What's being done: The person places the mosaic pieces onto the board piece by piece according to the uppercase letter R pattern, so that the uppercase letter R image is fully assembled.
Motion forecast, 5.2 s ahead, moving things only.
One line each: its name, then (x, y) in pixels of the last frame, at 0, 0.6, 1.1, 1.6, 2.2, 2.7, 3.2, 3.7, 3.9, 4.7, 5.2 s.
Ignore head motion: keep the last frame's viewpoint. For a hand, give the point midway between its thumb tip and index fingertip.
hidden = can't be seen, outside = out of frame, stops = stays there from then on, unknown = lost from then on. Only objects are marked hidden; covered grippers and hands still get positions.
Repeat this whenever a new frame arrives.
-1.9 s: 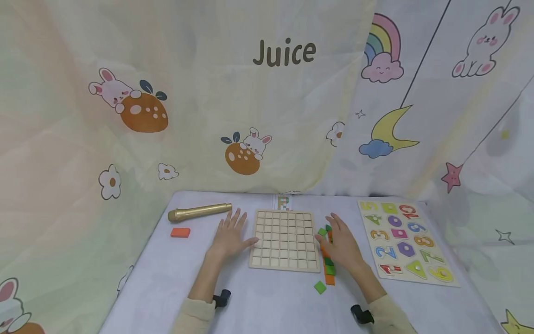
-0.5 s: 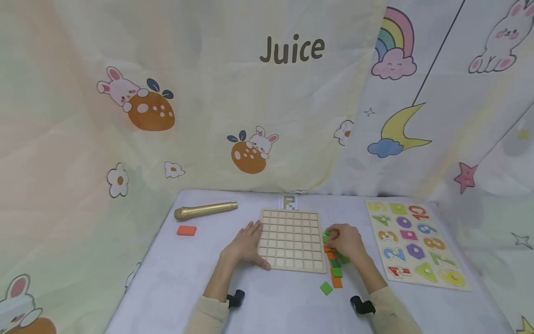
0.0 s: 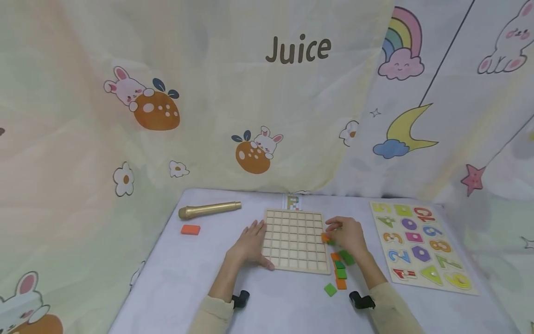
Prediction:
orange square mosaic tile: (325, 238) (309, 223) (295, 221) (288, 220) stops
light green square mosaic tile: hidden hidden hidden hidden hidden hidden hidden hidden hidden (331, 230) (320, 224)
right hand: (329, 229) (314, 216) (300, 215) (292, 215) (289, 217) (300, 216) (318, 220) (331, 227) (333, 230) (332, 228) (323, 222)

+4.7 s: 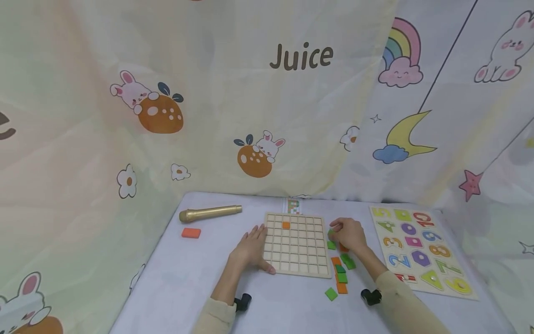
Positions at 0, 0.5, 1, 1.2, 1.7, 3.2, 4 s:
light green square mosaic tile: (331, 234) (321, 227) (309, 225) (305, 225) (295, 225) stops
right hand: (332, 232) (324, 225) (313, 221) (309, 221) (299, 219) (308, 219) (335, 228)

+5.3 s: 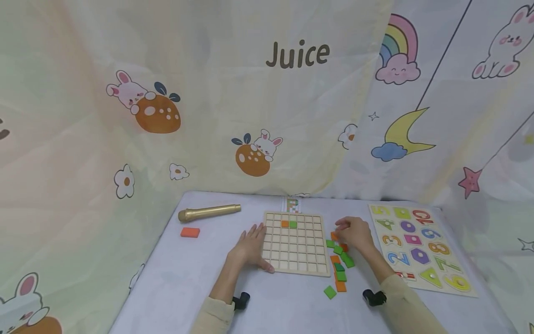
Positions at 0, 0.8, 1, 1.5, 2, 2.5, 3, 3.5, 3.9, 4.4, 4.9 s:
orange square mosaic tile: (335, 237) (313, 225) (308, 225) (300, 225) stops
right hand: (339, 230) (318, 219) (313, 219) (305, 220) (306, 223) (314, 221) (323, 223) (331, 234) (334, 244) (343, 232) (340, 230)

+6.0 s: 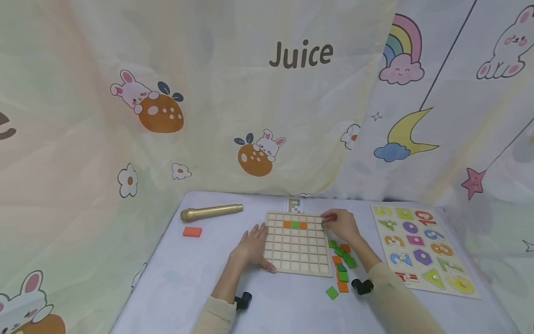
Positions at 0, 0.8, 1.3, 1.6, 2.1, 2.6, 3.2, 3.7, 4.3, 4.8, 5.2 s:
dark green triangular mosaic tile: (324, 224) (315, 222) (311, 225) stops
right hand: (326, 221) (317, 217) (313, 221) (313, 223) (314, 225) (317, 226) (323, 229) (333, 236) (340, 265) stops

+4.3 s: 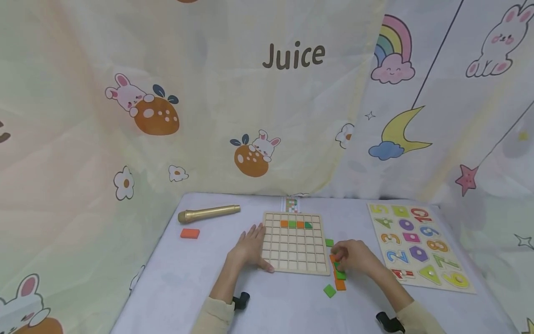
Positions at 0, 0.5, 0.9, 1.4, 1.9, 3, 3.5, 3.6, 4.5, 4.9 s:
light green square mosaic tile: (340, 276) (340, 276) (339, 274) (338, 272) (329, 256) (297, 232) (286, 231) stops
right hand: (337, 264) (336, 264) (336, 266) (336, 264) (330, 249) (301, 228) (289, 226) stops

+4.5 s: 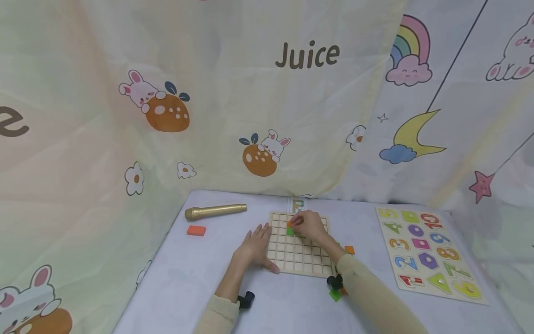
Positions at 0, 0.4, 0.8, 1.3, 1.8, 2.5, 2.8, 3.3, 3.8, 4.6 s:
orange square mosaic tile: (350, 250) (350, 250) (350, 250) (350, 250) (350, 250) (351, 249) (352, 250) (349, 244) (335, 237) (317, 237)
right hand: (293, 228) (294, 229) (301, 224) (319, 224) (337, 228) (352, 249) (354, 250) (353, 240) (340, 232) (322, 233)

